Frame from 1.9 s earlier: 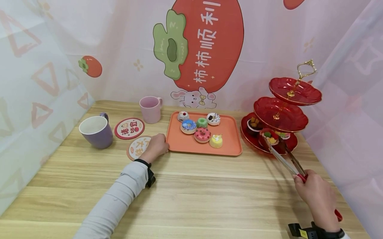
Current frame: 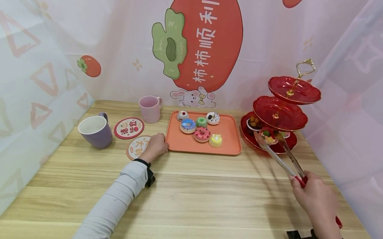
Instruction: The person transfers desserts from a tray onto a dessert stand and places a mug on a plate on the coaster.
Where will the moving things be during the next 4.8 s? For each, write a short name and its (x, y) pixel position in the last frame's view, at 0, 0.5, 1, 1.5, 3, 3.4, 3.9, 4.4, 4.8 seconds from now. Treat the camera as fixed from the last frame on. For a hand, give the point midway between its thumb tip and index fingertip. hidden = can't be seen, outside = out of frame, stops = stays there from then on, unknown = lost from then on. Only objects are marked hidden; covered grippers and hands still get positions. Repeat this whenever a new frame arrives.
metal tongs with red handles: (291, 165) (281, 162) (270, 157) (255, 159) (229, 154) (228, 151) (228, 150) stops
right hand: (295, 180) (284, 175) (273, 172) (259, 170) (230, 162) (230, 160) (230, 159) (231, 158) (233, 158)

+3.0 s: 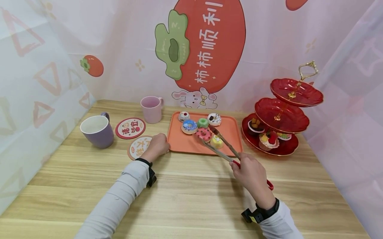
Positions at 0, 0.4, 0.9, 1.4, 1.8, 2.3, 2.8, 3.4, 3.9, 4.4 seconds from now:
metal tongs with red handles: (231, 155) (229, 153) (230, 151) (230, 151) (233, 150) (241, 149) (253, 145) (269, 141) (281, 137) (288, 134)
pink frosted donut: (204, 135) (204, 135) (205, 134) (204, 133) (206, 131) (212, 128) (226, 120) (241, 112) (253, 109) (263, 108)
right hand: (232, 163) (232, 161) (232, 160) (232, 159) (235, 159) (243, 157) (257, 153) (275, 148) (287, 146) (292, 144)

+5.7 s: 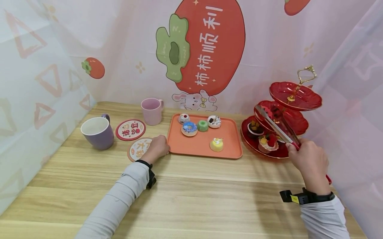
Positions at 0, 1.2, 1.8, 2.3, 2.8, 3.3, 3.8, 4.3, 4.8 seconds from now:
metal tongs with red handles: (288, 135) (289, 138) (271, 140) (263, 137) (245, 140) (238, 141) stops
right hand: (290, 147) (291, 150) (275, 150) (266, 146) (246, 149) (240, 149) (238, 149) stops

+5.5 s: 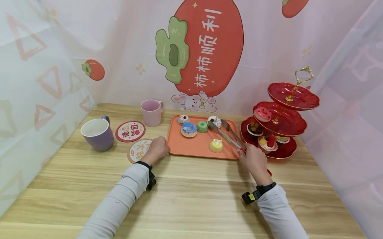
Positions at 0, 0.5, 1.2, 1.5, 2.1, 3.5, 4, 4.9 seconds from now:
metal tongs with red handles: (237, 143) (240, 147) (248, 153) (256, 154) (271, 155) (305, 156) (315, 157) (322, 154)
white donut with chocolate drizzle: (214, 122) (215, 125) (219, 128) (224, 126) (236, 125) (267, 118) (279, 119) (291, 118)
right hand: (238, 151) (242, 154) (250, 160) (258, 161) (274, 163) (310, 166) (320, 167) (330, 164)

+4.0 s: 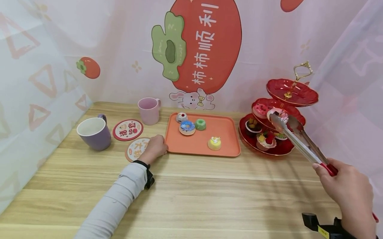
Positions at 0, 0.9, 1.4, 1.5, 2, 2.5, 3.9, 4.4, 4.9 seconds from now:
metal tongs with red handles: (314, 155) (321, 151) (324, 149) (323, 147) (319, 139) (315, 135) (317, 141) (318, 149) (310, 152)
white donut with chocolate drizzle: (278, 116) (289, 115) (292, 115) (291, 114) (291, 113) (287, 113) (286, 112) stops
right hand: (319, 164) (329, 161) (332, 160) (330, 159) (324, 152) (316, 149) (322, 155) (324, 161) (317, 164)

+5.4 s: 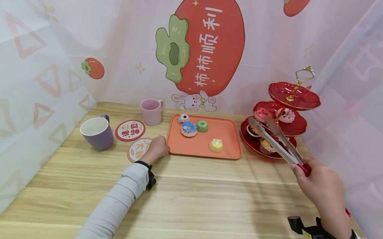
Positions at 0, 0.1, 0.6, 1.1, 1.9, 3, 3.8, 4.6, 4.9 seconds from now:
metal tongs with red handles: (291, 155) (288, 154) (267, 153) (249, 154) (227, 155) (215, 151) (212, 149) (217, 149) (223, 151)
right hand: (296, 166) (294, 165) (272, 163) (252, 162) (229, 164) (216, 158) (215, 157) (218, 158) (225, 159)

